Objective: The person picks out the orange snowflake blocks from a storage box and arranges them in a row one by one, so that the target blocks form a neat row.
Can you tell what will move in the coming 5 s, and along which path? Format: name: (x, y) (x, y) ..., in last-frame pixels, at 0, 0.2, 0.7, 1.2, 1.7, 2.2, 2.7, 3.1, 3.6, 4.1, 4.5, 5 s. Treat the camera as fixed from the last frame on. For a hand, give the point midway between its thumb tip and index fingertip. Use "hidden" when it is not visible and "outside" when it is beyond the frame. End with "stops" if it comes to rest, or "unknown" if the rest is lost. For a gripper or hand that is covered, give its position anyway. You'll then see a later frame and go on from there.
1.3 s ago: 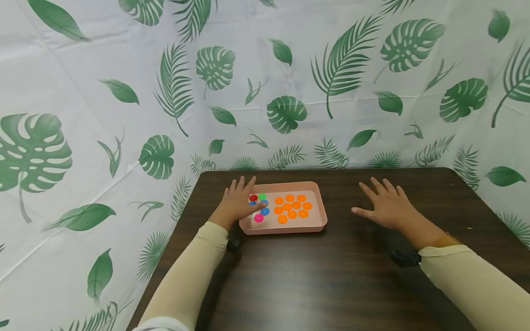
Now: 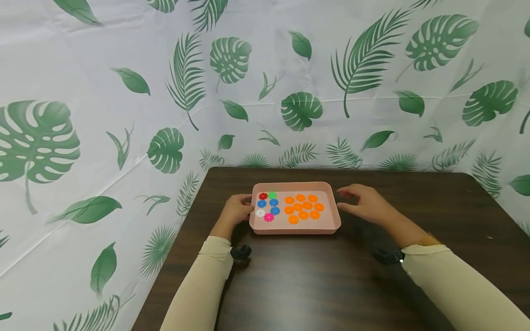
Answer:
orange snowflake block: (289, 200) (289, 200) (289, 200) (289, 200) (289, 200) (289, 200) (290, 202) (290, 201) (294, 197) (311, 187) (338, 185) (365, 194)
right hand: (340, 199) (332, 200) (316, 202) (302, 200) (294, 199) (294, 202) (293, 205) (292, 204) (296, 200) (315, 191) (340, 187) (368, 196)

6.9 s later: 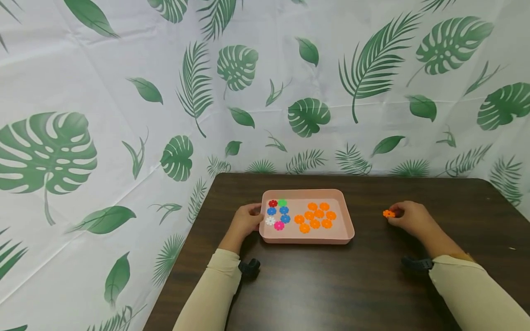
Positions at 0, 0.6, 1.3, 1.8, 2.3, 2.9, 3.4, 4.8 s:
right hand: (392, 216) (391, 211) (365, 196) (332, 188) (311, 195) (301, 216) (299, 218) (302, 215)

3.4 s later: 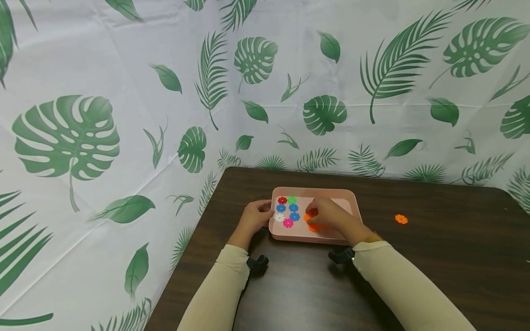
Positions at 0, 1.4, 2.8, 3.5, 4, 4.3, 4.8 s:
orange snowflake block: (308, 217) (312, 212) (411, 209) (414, 220) stops
right hand: (309, 217) (313, 214) (412, 211) (415, 221) (417, 220) (415, 220) (418, 213)

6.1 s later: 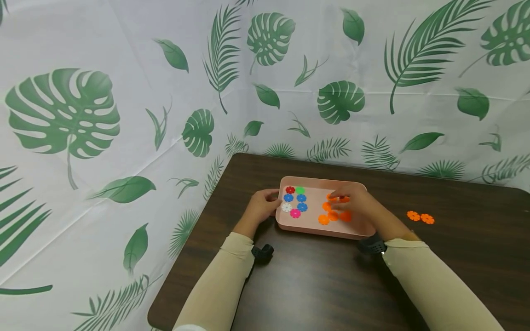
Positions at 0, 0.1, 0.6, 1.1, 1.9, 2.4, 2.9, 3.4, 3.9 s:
orange snowflake block: (327, 207) (327, 207) (327, 207) (327, 207) (326, 207) (326, 207) (326, 207) (327, 205) (339, 200)
right hand: (333, 203) (332, 205) (330, 207) (329, 207) (330, 207) (330, 207) (331, 208) (332, 207) (344, 201)

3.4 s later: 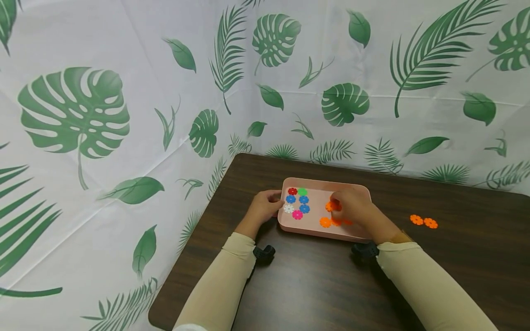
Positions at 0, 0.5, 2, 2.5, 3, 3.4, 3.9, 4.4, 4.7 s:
orange snowflake block: (330, 207) (342, 202) (449, 225) stops
right hand: (335, 209) (347, 204) (456, 229) unknown

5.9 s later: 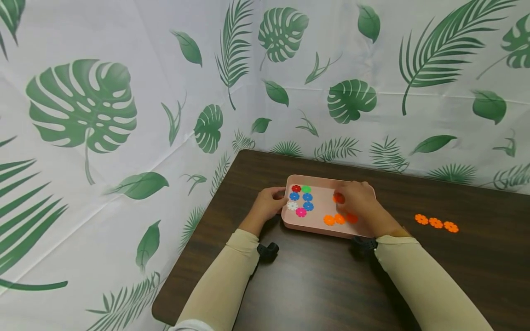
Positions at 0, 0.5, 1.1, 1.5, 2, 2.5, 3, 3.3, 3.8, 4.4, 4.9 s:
orange snowflake block: (339, 197) (339, 196) (351, 193) (361, 195) (392, 196) (448, 212) (472, 227) (469, 229) (469, 229) (467, 228) hidden
right hand: (339, 201) (339, 199) (349, 196) (361, 197) (392, 198) (450, 214) (477, 230) (474, 233) (472, 231) (471, 230) (446, 207)

